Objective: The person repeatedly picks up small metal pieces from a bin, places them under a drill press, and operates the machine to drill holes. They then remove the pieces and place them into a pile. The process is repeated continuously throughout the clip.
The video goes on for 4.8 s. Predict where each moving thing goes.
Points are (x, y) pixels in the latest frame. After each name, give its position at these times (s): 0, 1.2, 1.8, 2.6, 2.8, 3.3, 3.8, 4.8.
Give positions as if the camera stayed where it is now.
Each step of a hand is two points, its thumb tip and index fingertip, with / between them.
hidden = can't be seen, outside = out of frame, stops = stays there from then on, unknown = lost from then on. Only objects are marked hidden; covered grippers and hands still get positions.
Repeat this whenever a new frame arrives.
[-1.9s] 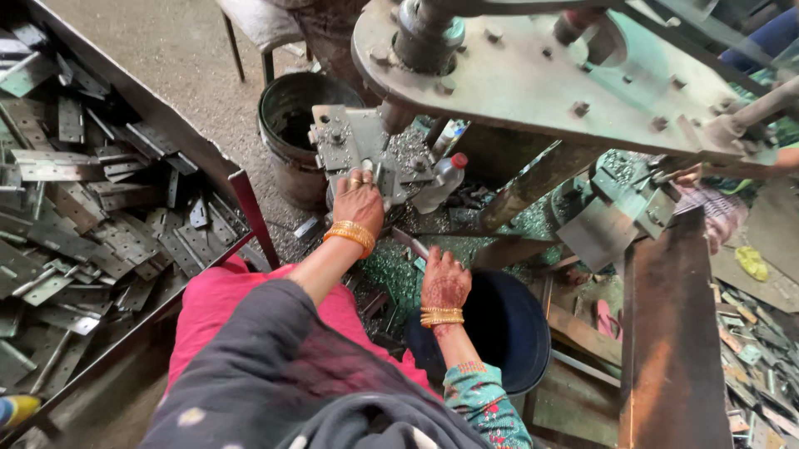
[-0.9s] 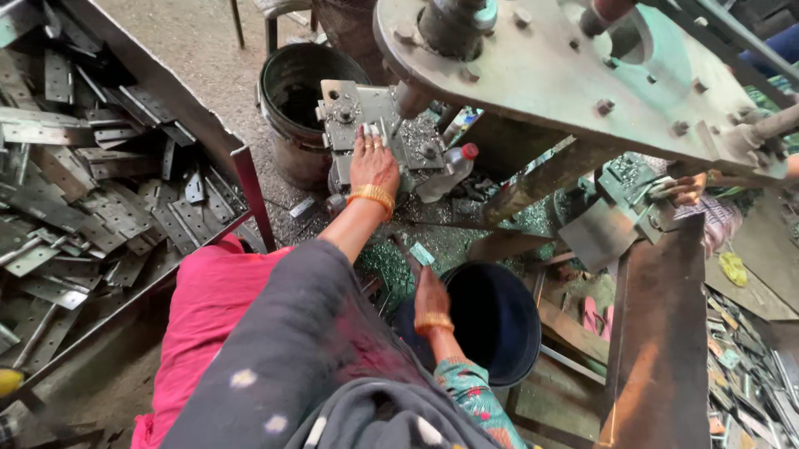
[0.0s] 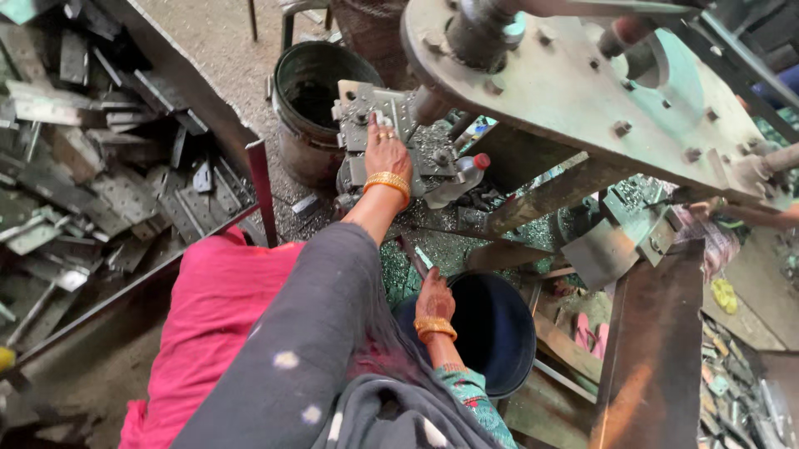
drill press feed lever: (412, 256) (426, 249) (421, 256) (428, 242) (426, 245) (421, 252) (416, 257) (424, 239)
small steel hinge: hidden (190, 177) (268, 196) (405, 159) (409, 160) (405, 141) (406, 134) (416, 191)
left hand: (400, 145)/(391, 128) (208, 200)/(200, 179) (267, 202)/(266, 191) (413, 179)/(403, 178) (414, 177)/(403, 167) (406, 171)/(401, 161) (406, 157)/(404, 144) (422, 205)/(426, 197)
right hand: (428, 279)/(436, 270) (441, 274)/(446, 270) (434, 281)/(435, 273) (449, 260)/(451, 253) (445, 270)/(449, 262) (439, 272)/(444, 269) (432, 273)/(436, 271) (447, 257)/(450, 254)

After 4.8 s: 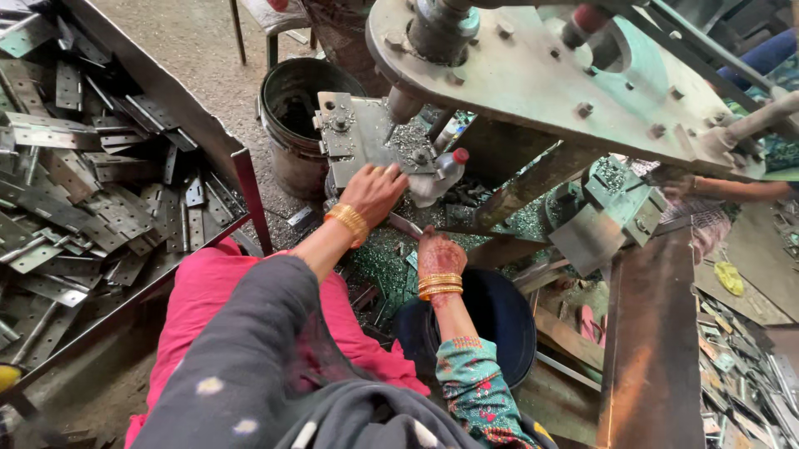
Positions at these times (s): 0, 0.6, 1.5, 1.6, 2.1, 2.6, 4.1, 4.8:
drill press feed lever: (406, 226) (406, 222) (400, 248) (401, 248) (405, 238) (405, 237) (400, 220) (423, 207)
small steel hinge: (390, 178) (383, 159) (379, 149) (376, 150) (369, 133) (367, 108) stops
small steel hinge: (195, 192) (195, 192) (195, 192) (195, 192) (195, 192) (195, 192) (180, 183) (356, 229)
left hand: (397, 192)/(401, 184) (384, 182)/(376, 172) (382, 174)/(375, 168) (382, 172)/(374, 172) (372, 158)/(368, 155) (373, 144)/(365, 134) (190, 189)/(181, 173) (349, 208)/(350, 202)
right hand: (430, 241)/(433, 237) (432, 237)/(435, 234) (414, 272)/(418, 268) (421, 266)/(425, 262) (425, 263)/(428, 257) (426, 262)/(429, 256) (414, 244)/(428, 229) (366, 229)/(363, 211)

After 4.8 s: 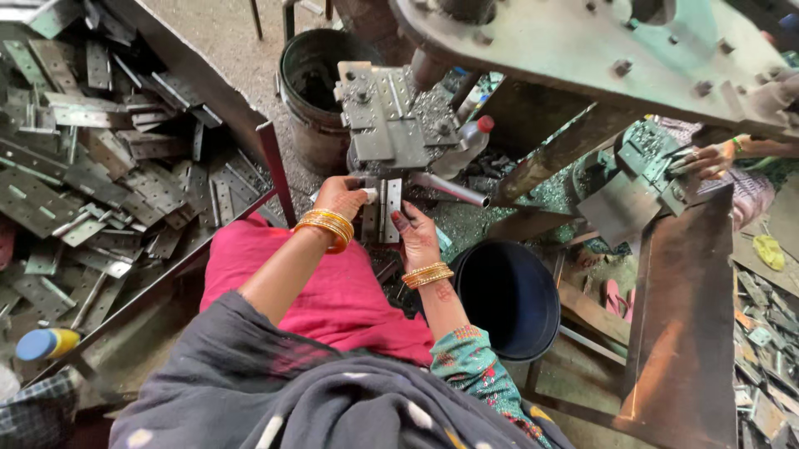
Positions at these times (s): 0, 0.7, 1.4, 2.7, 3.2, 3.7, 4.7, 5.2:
drill press feed lever: (447, 188) (430, 196) (425, 234) (420, 233) (429, 209) (429, 211) (426, 240) (428, 229)
small steel hinge: (382, 210) (397, 143) (397, 128) (387, 97) (406, 165) (405, 164) (396, 146) (394, 125)
left hand: (374, 192)/(375, 186) (401, 161)/(393, 146) (402, 157)/(395, 143) (394, 124)/(389, 113) (400, 185)/(405, 172) (401, 182)/(398, 175) (402, 157)/(395, 141) (396, 145)/(389, 140)
right hand: (391, 211)/(388, 194) (455, 210)/(456, 210) (439, 254)/(444, 249) (438, 254)/(441, 252) (451, 224)/(453, 218) (453, 226)/(454, 222) (447, 254)/(450, 252) (448, 255)/(453, 250)

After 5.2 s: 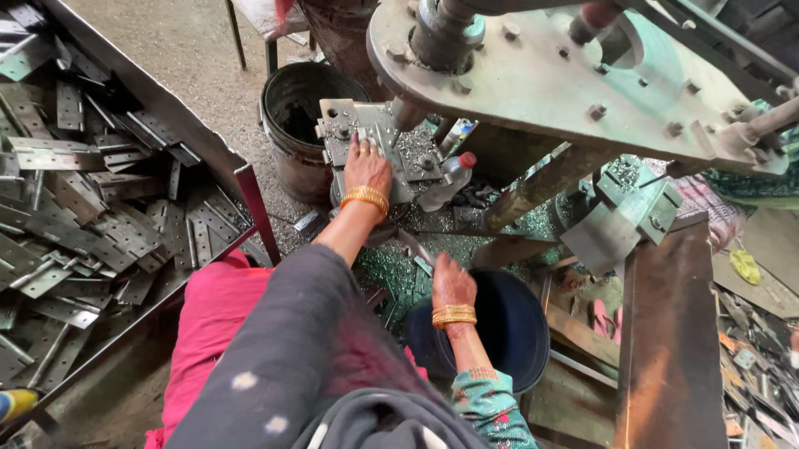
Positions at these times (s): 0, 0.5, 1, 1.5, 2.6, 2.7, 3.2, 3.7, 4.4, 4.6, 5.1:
small steel hinge: (377, 142) (375, 125) (371, 122) (375, 118) (375, 118) (375, 118) (375, 118) (375, 118) hidden hidden hidden
small steel hinge: hidden hidden hidden (209, 198) (387, 171) (389, 169) (386, 163) (382, 157) (371, 133) (374, 135) (370, 119)
left hand: (379, 164)/(373, 158) (381, 156)/(373, 141) (365, 152)/(362, 138) (223, 207)/(212, 190) (381, 189)/(376, 192) (389, 200)/(382, 200) (389, 182)/(382, 169) (386, 181)/(380, 169) (372, 155)/(367, 144) (373, 165)/(370, 155) (371, 153)/(368, 141)

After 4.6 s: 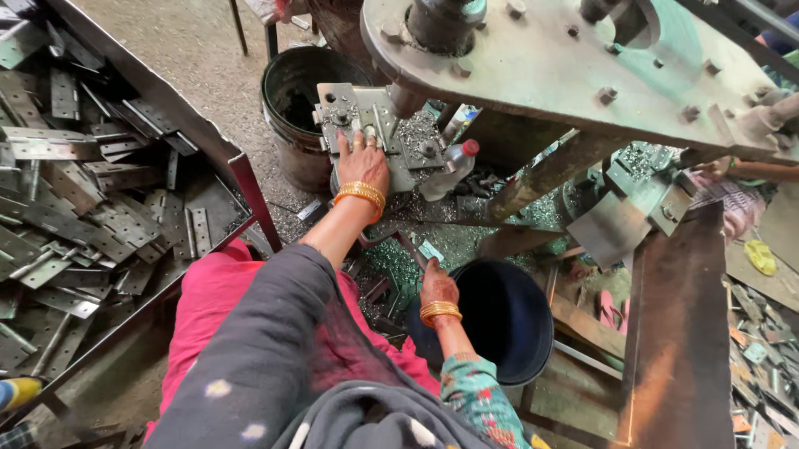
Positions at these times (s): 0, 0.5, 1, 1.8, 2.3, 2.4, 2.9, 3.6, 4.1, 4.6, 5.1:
drill press feed lever: (412, 251) (412, 244) (419, 237) (421, 237) (418, 239) (415, 248) (416, 253) (414, 251) (418, 248) (423, 239) (419, 253)
small steel hinge: (377, 128) (373, 112) (408, 151) (390, 155) (386, 158) (387, 153) (389, 159) (383, 142) (381, 133) (383, 115) (374, 117)
left hand: (376, 159)/(373, 150) (374, 147)/(371, 135) (412, 160)/(407, 160) (398, 176)/(387, 171) (399, 184)/(386, 177) (395, 179)/(385, 162) (391, 183)/(383, 174) (385, 169)/(381, 163) (383, 161)/(378, 152) (387, 143)/(382, 126) (368, 154)/(368, 141)
right hand: (427, 273)/(433, 265) (433, 265)/(436, 257) (437, 248)/(440, 248) (443, 252)/(445, 246) (441, 258)/(443, 252) (435, 268)/(439, 259) (434, 267)/(438, 263) (432, 272)/(437, 265) (435, 268)/(439, 266) (444, 258)/(447, 248) (424, 279)/(438, 258)

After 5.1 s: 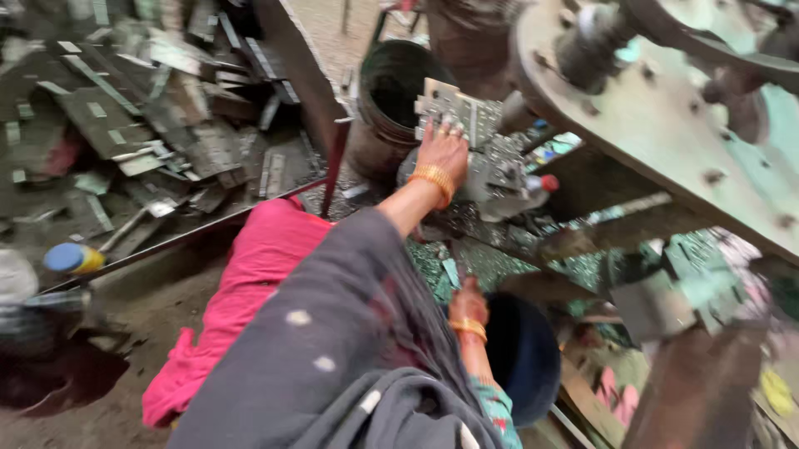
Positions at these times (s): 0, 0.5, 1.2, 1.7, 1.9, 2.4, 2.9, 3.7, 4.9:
drill press feed lever: (459, 264) (467, 251) (469, 249) (469, 252) (468, 252) (464, 254) (465, 257) (458, 264) (456, 260)
small steel hinge: (272, 175) (274, 153) (299, 164) (297, 175) stops
small steel hinge: hidden hidden hidden (243, 133) (268, 142) (439, 168) (466, 170) (469, 168) (468, 149)
left hand: (455, 156)/(458, 144) (283, 160)/(268, 150) (290, 151)/(286, 137) (257, 154)/(256, 152) (280, 154)/(268, 142) (428, 171)/(432, 155) (470, 198)/(463, 183) (465, 191)/(459, 182) (459, 174)/(456, 169)
right hand: (456, 290)/(476, 275) (466, 279)/(481, 273) (467, 280)/(485, 270) (464, 280)/(484, 272) (463, 281)/(483, 274) (467, 281)/(482, 271) (472, 277)/(483, 271) (467, 283)/(472, 285) (454, 276)/(464, 288)

